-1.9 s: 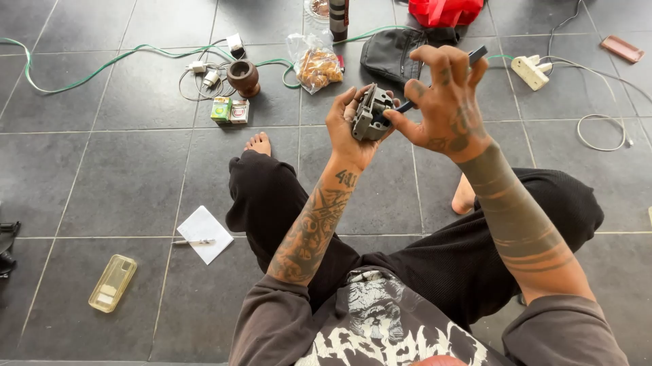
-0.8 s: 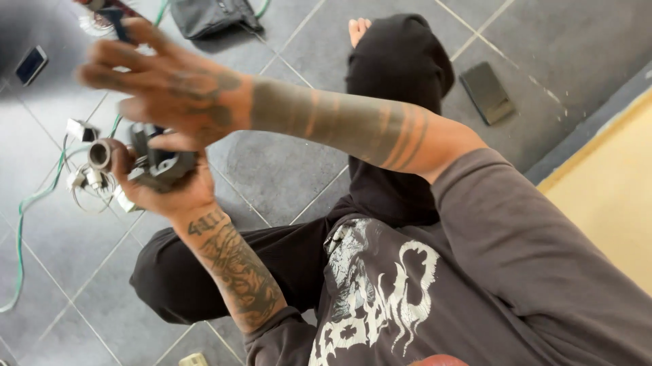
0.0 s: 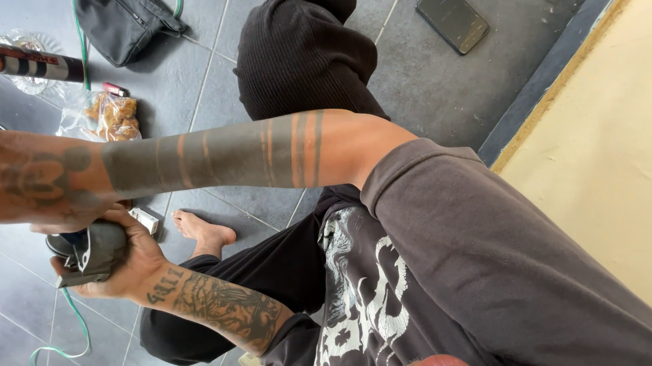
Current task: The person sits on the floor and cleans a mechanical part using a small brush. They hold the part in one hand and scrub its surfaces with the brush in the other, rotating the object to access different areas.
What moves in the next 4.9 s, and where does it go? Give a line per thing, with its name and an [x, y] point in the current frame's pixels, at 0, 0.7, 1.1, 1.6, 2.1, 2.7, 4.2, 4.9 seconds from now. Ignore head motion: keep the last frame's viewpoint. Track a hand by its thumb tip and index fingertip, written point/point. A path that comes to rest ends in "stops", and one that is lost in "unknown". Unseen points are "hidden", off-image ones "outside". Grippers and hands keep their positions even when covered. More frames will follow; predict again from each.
gray metal mechanical part: [90, 253] [81, 251] [91, 243] [102, 235] [108, 227] [90, 251] [92, 254] [107, 227]
small dark blue brush: [74, 239] [70, 233] [41, 155] [66, 160] [79, 161] [90, 172] [60, 189] [55, 182]
left hand: [58, 260]/[62, 225] [55, 262]/[44, 227] [54, 256]/[55, 220] [60, 254]/[64, 224] [66, 236]/[57, 219] [44, 262]/[32, 249] [43, 267]/[37, 250] [75, 240]/[72, 219]
right hand: [54, 212]/[63, 209] [83, 178]/[74, 195] [73, 216]/[48, 180] [76, 216]/[79, 170] [88, 207]/[97, 165] [92, 220]/[104, 175] [81, 237]/[50, 206] [72, 214]/[49, 180]

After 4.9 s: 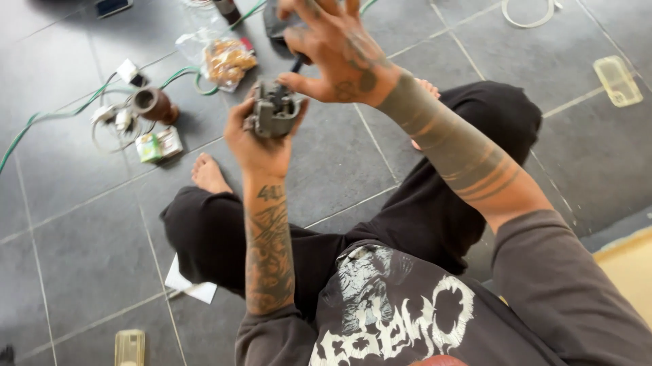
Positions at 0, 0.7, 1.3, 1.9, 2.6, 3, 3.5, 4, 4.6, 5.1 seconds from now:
gray metal mechanical part: [274, 110] [275, 106] [276, 106] [275, 110] [252, 104] [235, 107] [223, 125] [218, 144] [265, 142] [244, 137]
small dark blue brush: [303, 56] [304, 58] [305, 56] [303, 68] [315, 18] [315, 13] [322, 71] [332, 127] [327, 134] [319, 137]
left hand: [251, 98]/[261, 85] [239, 86]/[287, 81] [245, 86]/[288, 80] [246, 89]/[284, 79] [227, 97]/[250, 73] [215, 103]/[216, 71] [188, 136]/[189, 86] [177, 152]/[190, 101] [252, 130]/[263, 90] [219, 132]/[231, 89]
right hand: [281, 81]/[302, 52] [279, 80]/[311, 48] [283, 74]/[312, 48] [281, 78]/[301, 54] [293, 26]/[318, 11] [315, 28]/[318, 9] [321, 70]/[324, 88] [316, 121]/[323, 144] [322, 135]/[323, 142] [322, 135]/[315, 143]

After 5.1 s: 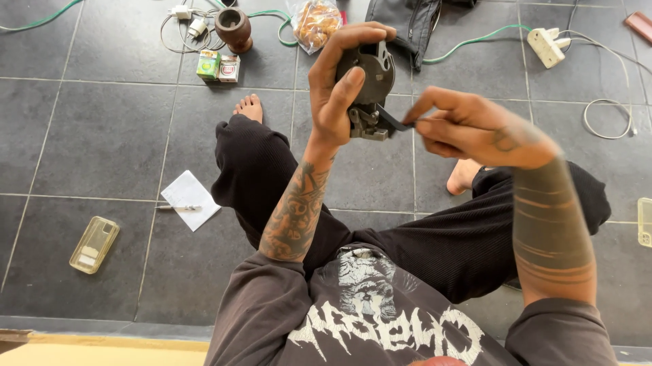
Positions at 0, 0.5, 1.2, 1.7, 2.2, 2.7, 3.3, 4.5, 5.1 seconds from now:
gray metal mechanical part: [370, 87] [372, 87] [370, 83] [369, 81] [368, 82] [355, 81] [366, 104] [369, 106] [381, 110]
small dark blue brush: [416, 125] [440, 106] [450, 86] [479, 66] [470, 74] [456, 77] [449, 103] [488, 74] [506, 62]
left hand: [357, 71]/[383, 40] [340, 73]/[390, 38] [345, 70]/[377, 38] [351, 78]/[356, 61] [341, 75]/[349, 74] [312, 56]/[330, 68] [313, 79]/[346, 78] [309, 48]/[369, 74] [335, 45]/[381, 85]
right hand: [420, 125]/[408, 130] [428, 112]/[425, 97] [420, 96]/[421, 91] [435, 75]/[437, 78] [426, 80]/[428, 89] [427, 81]/[429, 78] [428, 100]/[429, 95] [437, 84]/[440, 84] [449, 75]/[451, 77]

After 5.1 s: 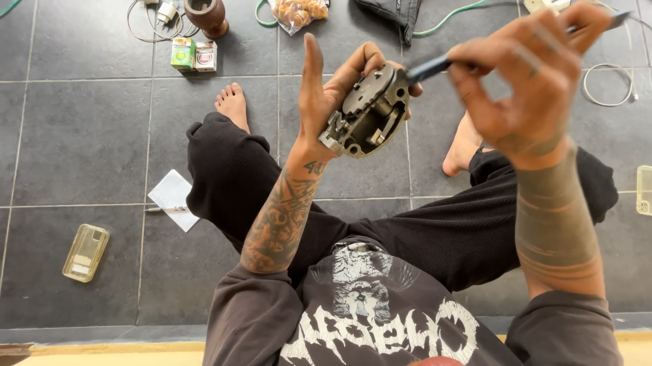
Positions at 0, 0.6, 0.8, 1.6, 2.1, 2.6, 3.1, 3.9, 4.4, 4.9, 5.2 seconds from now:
gray metal mechanical part: [368, 110] [374, 105] [370, 102] [372, 101] [373, 102] [377, 104] [370, 97] [370, 94] [370, 101] [378, 115] [394, 122]
small dark blue brush: [509, 47] [491, 78] [481, 88] [483, 91] [479, 90] [480, 91] [475, 91] [496, 72] [483, 67] [483, 81] [527, 105]
left hand: [310, 37]/[366, 81] [318, 39]/[371, 77] [315, 38]/[368, 73] [316, 40]/[367, 73] [320, 46]/[366, 72] [335, 53]/[365, 73] [324, 48]/[355, 69] [317, 38]/[359, 69] [325, 47]/[358, 70] [337, 58]/[384, 67] [375, 66]/[394, 89]
right hand: [443, 64]/[446, 67] [451, 72]/[456, 69] [441, 81]/[443, 79] [442, 85]/[444, 82] [448, 88]/[449, 84] [445, 83]/[447, 82] [428, 76]/[437, 76] [438, 64]/[449, 62] [430, 72]/[437, 66] [441, 82]/[441, 89] [476, 108]/[488, 106]

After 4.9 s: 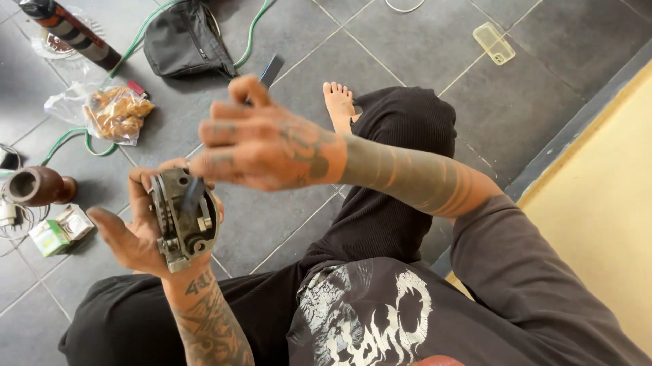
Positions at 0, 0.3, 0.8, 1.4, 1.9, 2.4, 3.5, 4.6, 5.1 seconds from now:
gray metal mechanical part: [184, 218] [204, 210] [146, 249] hidden hidden [205, 143] [231, 169] [218, 153] [216, 153]
small dark blue brush: [232, 134] [303, 105] [407, 100] [327, 77] [308, 80] [298, 87] [230, 116] [235, 114] [235, 110]
left hand: [94, 216]/[150, 183] [132, 196]/[182, 185] [96, 232]/[157, 210] [78, 301]/[67, 291] [250, 172]/[235, 156] [203, 139]/[213, 127] [216, 165]/[222, 159] [201, 146]/[213, 142] [197, 146]/[211, 144]
right hand: [198, 163]/[205, 167] [269, 137]/[275, 129] [388, 98]/[387, 99] [316, 73]/[314, 69] [306, 83]/[305, 80] [296, 88]/[297, 87] [225, 119]/[225, 118] [228, 129]/[226, 126] [227, 122]/[226, 120]

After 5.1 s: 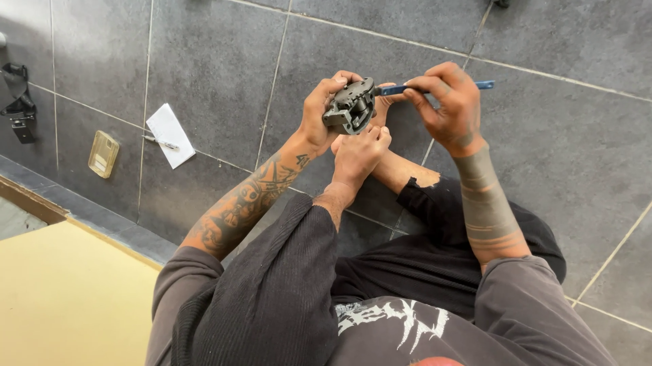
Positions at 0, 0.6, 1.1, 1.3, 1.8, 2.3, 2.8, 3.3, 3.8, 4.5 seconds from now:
small dark blue brush: [430, 88] [418, 100] [421, 98] [406, 112] [390, 127] [391, 124] [400, 112] [423, 96] [418, 101] [428, 94]
left hand: [343, 80]/[361, 88] [340, 76]/[360, 81] [338, 78]/[355, 78] [335, 78]/[356, 79] [333, 80]/[356, 79] [330, 82]/[354, 80] [329, 84]/[353, 81] [336, 82]/[360, 89] [342, 86]/[361, 98] [341, 84]/[359, 98]
right hand: [403, 89]/[406, 86] [393, 102]/[397, 95] [394, 97]/[398, 93] [386, 108]/[390, 99] [380, 115]/[381, 114] [380, 119]/[384, 114] [384, 113]/[382, 108] [389, 102]/[394, 101] [380, 105]/[386, 102] [386, 102]/[389, 97]

